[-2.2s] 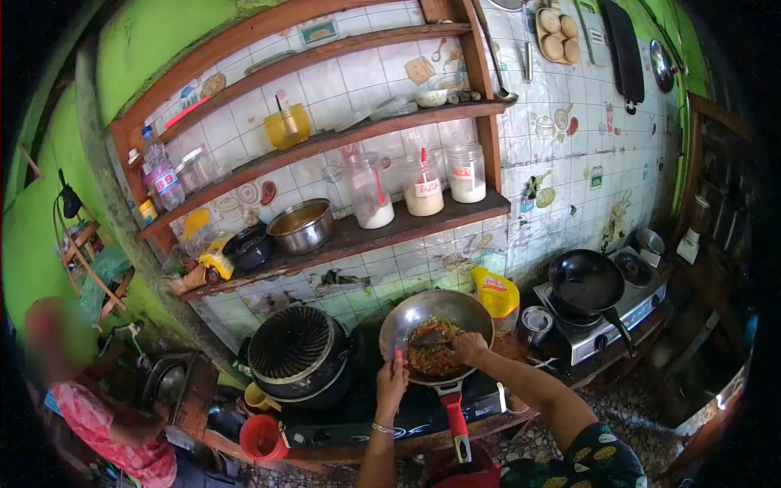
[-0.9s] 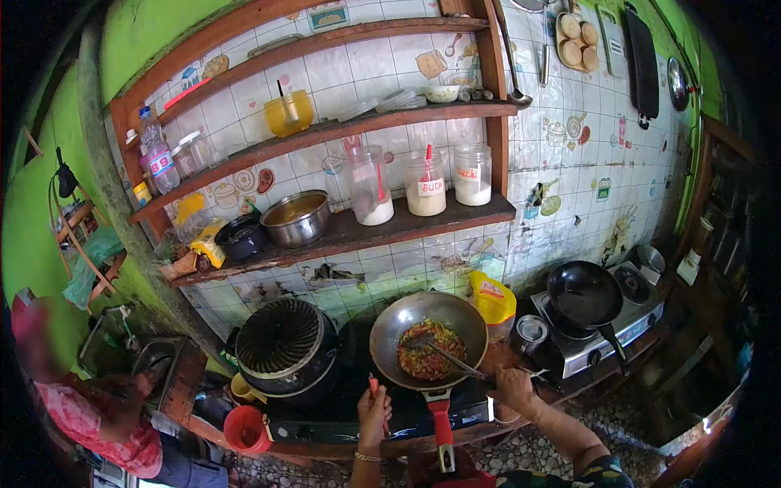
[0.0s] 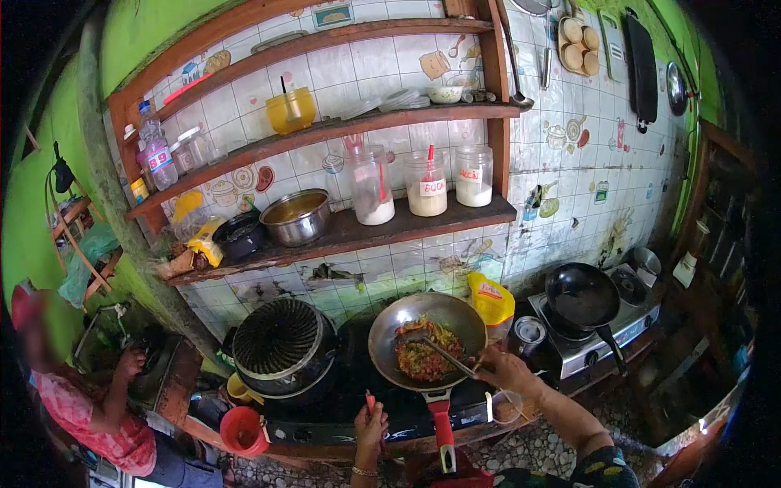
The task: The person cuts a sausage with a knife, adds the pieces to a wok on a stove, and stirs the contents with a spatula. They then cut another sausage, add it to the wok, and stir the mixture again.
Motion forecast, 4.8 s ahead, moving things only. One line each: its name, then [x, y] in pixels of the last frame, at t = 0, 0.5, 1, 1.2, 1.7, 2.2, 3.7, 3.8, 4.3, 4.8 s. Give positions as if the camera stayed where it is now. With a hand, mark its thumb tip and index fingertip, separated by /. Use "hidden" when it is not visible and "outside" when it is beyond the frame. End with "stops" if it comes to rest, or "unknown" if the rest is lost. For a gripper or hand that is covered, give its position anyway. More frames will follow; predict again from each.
metal spatula with dark handle: [445, 354] [445, 354] [445, 354] [457, 345] [466, 346] [487, 358] [453, 343] [457, 350] [466, 328] [449, 316]
red sausage: [371, 404] [372, 407] [368, 411] [374, 409] [376, 407] [365, 417] [343, 436] [337, 437] [328, 446] [318, 458]
left hand: [381, 403]/[380, 407] [381, 407]/[382, 410] [378, 410]/[378, 415] [384, 409]/[384, 413] [386, 408]/[387, 412] [375, 416]/[376, 419] [345, 439]/[351, 447] [342, 439]/[348, 447] [339, 439]/[345, 446] [331, 437]/[338, 442]
right hand: [477, 379]/[482, 352] [466, 342]/[467, 331] [480, 390]/[489, 370] [490, 370]/[498, 359] [511, 349]/[508, 359] [532, 373]/[537, 354] [484, 352]/[488, 334] [492, 356]/[495, 334] [501, 325]/[502, 313] [489, 298]/[492, 289]

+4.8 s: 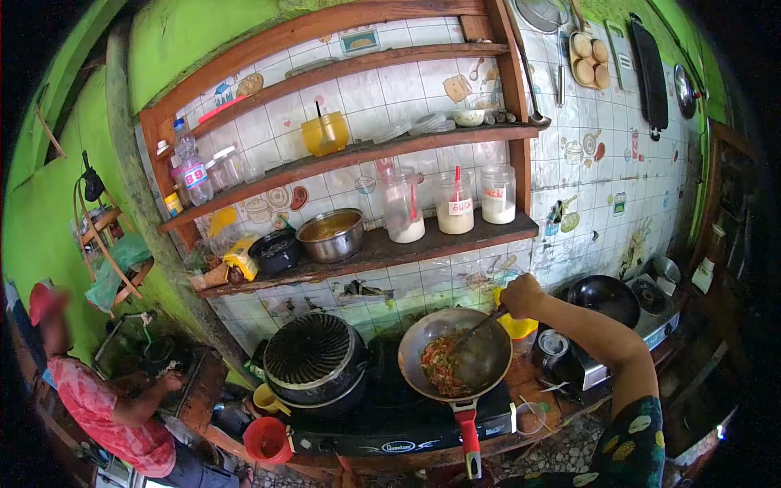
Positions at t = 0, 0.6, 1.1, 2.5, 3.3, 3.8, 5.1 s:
metal spatula with dark handle: [476, 328] [463, 315] [514, 334] [488, 361] [498, 372] stops
small dark-handled knife: hidden hidden hidden hidden [538, 485] [555, 482] [565, 469]
red sausage: [345, 465] [344, 466] [373, 456] [444, 480] [496, 485] [532, 472] [547, 457]
left hand: [359, 445]/[366, 449] [356, 451]/[362, 454] [378, 450]/[384, 451] [444, 483]/[453, 478] [494, 485]/[500, 469] [528, 474]/[529, 455] [544, 457]/[539, 439]
right hand: [514, 310]/[516, 301] [496, 297]/[503, 287] [558, 305]/[547, 300] [537, 377]/[526, 365] outside/[538, 486] outside/[561, 474] [578, 485]/[574, 463]

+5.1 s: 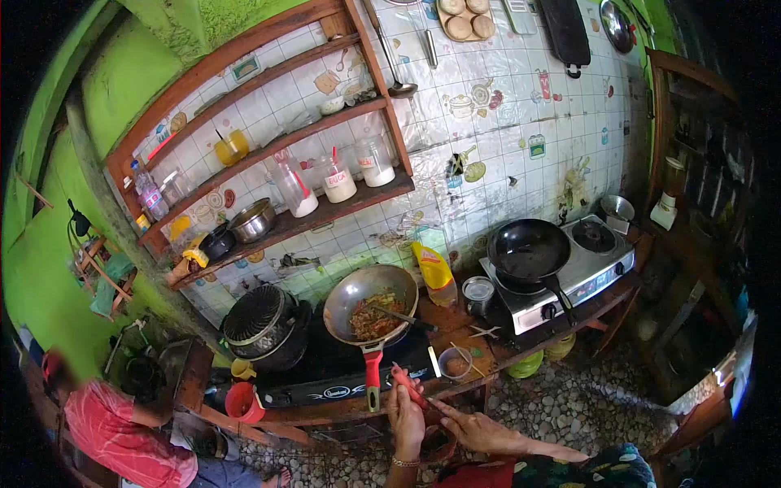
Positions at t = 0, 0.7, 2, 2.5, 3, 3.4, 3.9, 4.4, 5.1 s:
small dark-handled knife: [427, 404] [441, 376] [435, 388] [442, 383] [443, 380] [427, 398] [425, 407] [421, 415] [423, 435]
red sausage: [409, 388] [420, 395] [422, 397] [411, 398] [399, 408] [407, 415] [403, 418] [408, 420] [406, 445]
left hand: [401, 387]/[401, 370] [417, 398]/[412, 382] [422, 407]/[414, 389] [417, 401]/[414, 386] [388, 401]/[394, 387] [393, 409]/[405, 398] [389, 413]/[406, 402] [398, 422]/[410, 415] [406, 448]/[405, 444]
right hand: [446, 424]/[438, 399] [432, 394]/[432, 382] [425, 400]/[429, 386] [427, 395]/[427, 393] [432, 397]/[438, 386] [413, 412]/[416, 405] [409, 423]/[415, 417] [410, 435]/[415, 425] [413, 457]/[424, 444]

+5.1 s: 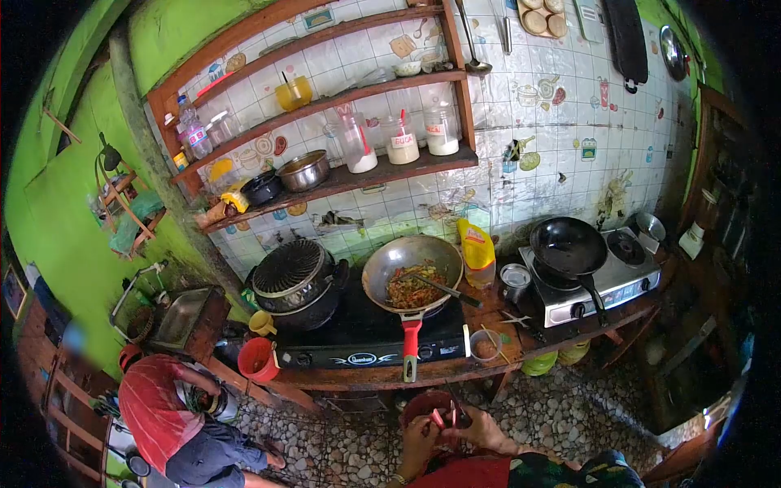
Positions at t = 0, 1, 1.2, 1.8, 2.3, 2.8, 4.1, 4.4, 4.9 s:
small dark-handled knife: [459, 411] [440, 427] [443, 429] [452, 412] [467, 408] [482, 401] [493, 378] [488, 380] [470, 394]
red sausage: [438, 420] [427, 433] [424, 431] [429, 426] [447, 419] [463, 415] [453, 409] [447, 414] [441, 417]
red plastic sausage wrapper: hidden hidden hidden hidden hidden hidden [473, 405] [472, 412] [457, 412]
left hand: [437, 424]/[434, 419] [424, 437]/[424, 433] [423, 436]/[421, 433] [437, 428]/[430, 428] [448, 419]/[447, 416] [472, 414]/[464, 413] [473, 409]/[470, 407] [467, 413]/[468, 413] [452, 420]/[442, 406]
right hand: [447, 432]/[457, 421] [437, 450]/[439, 440] [434, 444]/[439, 434] [443, 436]/[450, 420] [461, 429]/[464, 419] [476, 421]/[477, 409] [476, 406]/[474, 405] [476, 405]/[472, 403] [454, 410]/[461, 409]

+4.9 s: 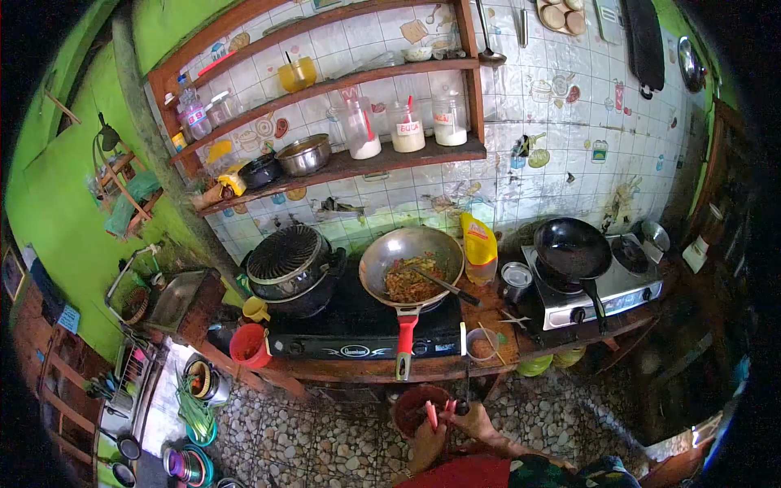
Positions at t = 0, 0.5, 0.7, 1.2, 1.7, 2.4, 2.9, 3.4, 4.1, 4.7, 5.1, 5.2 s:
small dark-handled knife: [464, 396] [504, 382] [511, 378] [467, 372] [422, 312] [402, 255] [395, 248] [396, 242] [398, 249] [392, 243] [398, 250] [393, 246]
red sausage: [432, 417] [404, 416] [412, 407] [445, 388] [409, 331] [397, 263] [389, 264] stops
red plastic sausage wrapper: [449, 415] [471, 411] [475, 406] hidden hidden hidden hidden hidden hidden hidden hidden hidden
left hand: [443, 422]/[434, 406] [409, 418]/[404, 409] [423, 407]/[415, 401] [441, 400]/[444, 397] [406, 338]/[407, 327] [399, 271]/[397, 262] [390, 265]/[393, 259] [393, 265]/[399, 260] [393, 263]/[394, 256] [391, 258]/[388, 260] [395, 262]/[395, 265] [393, 260]/[394, 265]
right hand: [446, 413]/[453, 412] [480, 402]/[484, 393] [489, 397]/[492, 388] [460, 384]/[458, 375] [426, 327]/[425, 305] [407, 258]/[405, 256] [396, 252]/[398, 251] [403, 249]/[398, 265] [398, 249]/[402, 252] [399, 249]/[397, 254] [402, 252]/[401, 259] [401, 254]/[402, 259]

